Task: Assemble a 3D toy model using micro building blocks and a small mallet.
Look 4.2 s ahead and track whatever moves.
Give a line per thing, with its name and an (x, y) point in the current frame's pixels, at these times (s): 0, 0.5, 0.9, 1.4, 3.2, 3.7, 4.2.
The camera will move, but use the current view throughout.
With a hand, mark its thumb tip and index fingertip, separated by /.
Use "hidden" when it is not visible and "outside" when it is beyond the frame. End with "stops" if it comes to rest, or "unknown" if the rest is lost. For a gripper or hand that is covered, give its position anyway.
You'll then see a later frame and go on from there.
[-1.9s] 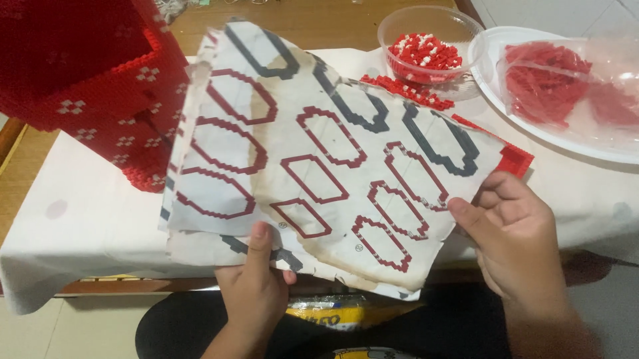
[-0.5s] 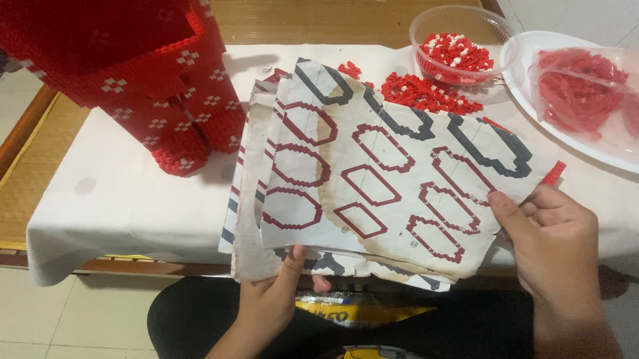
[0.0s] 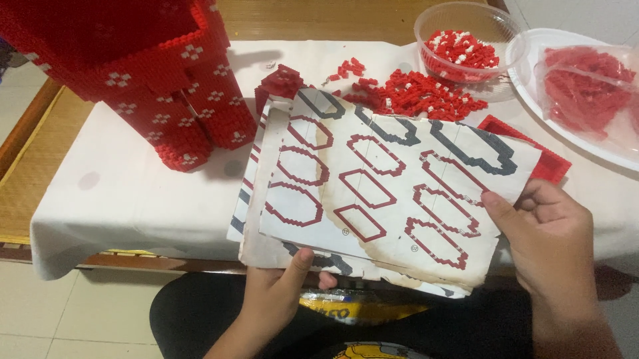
stack of stained instruction sheets with ring diagrams: (379, 189) (377, 193) (364, 187) (440, 139) hidden (46, 223) (44, 224)
folding instruction sheet with bear picture: hidden hidden hidden (339, 180) (325, 182) stops
left hand: (309, 248)/(309, 231) (314, 247)/(305, 221) (305, 243)/(303, 217) (300, 246)/(314, 234) unknown
right hand: (487, 196)/(500, 193) (481, 198)/(497, 198) (472, 211)/(489, 177) (554, 229)/(541, 217) (421, 213)/(412, 197) (200, 92)/(227, 29) (140, 40)/(143, 6)

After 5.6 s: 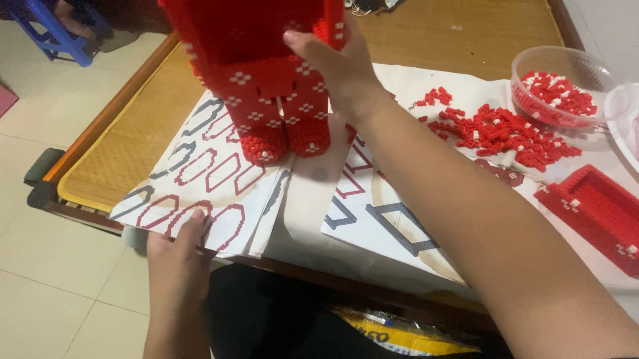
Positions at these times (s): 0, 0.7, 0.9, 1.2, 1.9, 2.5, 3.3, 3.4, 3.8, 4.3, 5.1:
folding instruction sheet with bear picture: (394, 204) (394, 204) (444, 205) (457, 223) (485, 229) (453, 229) (414, 201) (409, 202) (426, 214) (443, 227) (548, 226)
red block drawer tray: (597, 214) (597, 214) (597, 211) (603, 207) (629, 204) (630, 210) stops
left hand: (198, 210)/(184, 194) (327, 238)/(330, 215) (367, 251)/(376, 215) (375, 250)/(386, 240) (372, 243)/(390, 236) (377, 253)/(353, 214) (429, 248)/(424, 230) (423, 246)/(422, 228) unknown
right hand: (289, 32)/(301, 19) (444, 146)/(440, 94) (563, 237)/(571, 188) (602, 239)/(622, 216) outside (573, 286)/(577, 279) (487, 242)/(491, 217) (492, 242)/(504, 214) unknown

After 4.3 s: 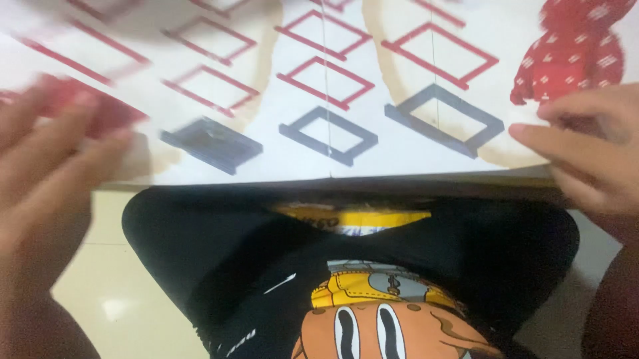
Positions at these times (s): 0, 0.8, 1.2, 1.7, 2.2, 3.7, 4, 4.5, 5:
folding instruction sheet with bear picture: (327, 90) (476, 60) (447, 98) (447, 121) (439, 119) (452, 81) stops
red block drawer tray: (593, 13) (593, 13) (593, 13) outside outside (580, 73) (568, 75) (546, 59) (546, 59)
small wooden mallet: outside outside outside outside outside outside outside outside (616, 9)
left hand: (73, 154)/(119, 131) (467, 200)/(500, 86) (419, 182)/(479, 127) (436, 212)/(472, 140) (507, 211)/(554, 99) (514, 117)/(547, 80) (506, 115)/(540, 76) (527, 118)/(564, 16) outside
right hand: (559, 151)/(524, 129) outside outside outside outside outside outside outside (576, 9)/(581, 14)

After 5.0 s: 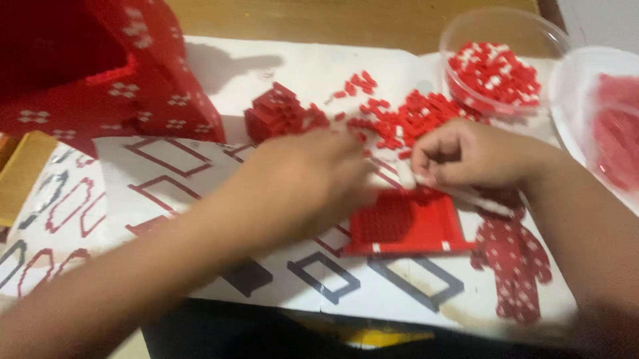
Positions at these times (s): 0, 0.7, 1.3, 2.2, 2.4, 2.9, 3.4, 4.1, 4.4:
large red block bear figure: (100, 80) (67, 91) (85, 77) (65, 59) (61, 56) (110, 87) (120, 85) (129, 91) (129, 91)
small wooden mallet: (449, 189) (469, 191) (465, 200) (462, 201) (460, 201) (460, 198) stops
left hand: (377, 186)/(356, 197) (28, 120)/outside (106, 129)/(78, 88) unknown
right hand: (431, 182)/(430, 188) (455, 169)/(460, 173) (456, 172)/(456, 178) (460, 172)/(460, 180) (450, 175)/(453, 179) (453, 174)/(454, 179) (449, 174)/(452, 182) (452, 172)/(451, 184) (449, 177)/(448, 186)

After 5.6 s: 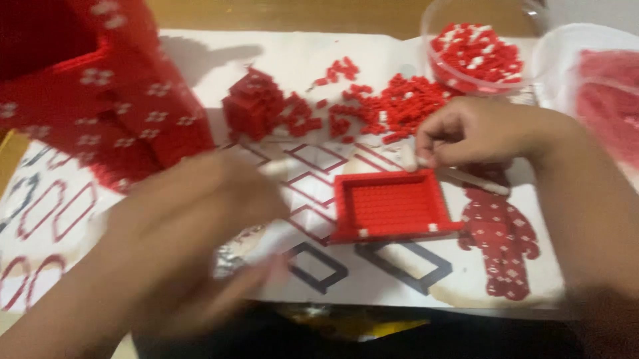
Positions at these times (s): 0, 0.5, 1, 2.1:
red block drawer tray: (391, 206) (391, 206) (391, 206) (392, 167)
right hand: (432, 161)/(430, 169) (431, 155)/(424, 162) (436, 164)/(429, 173) (430, 123)/(420, 130)

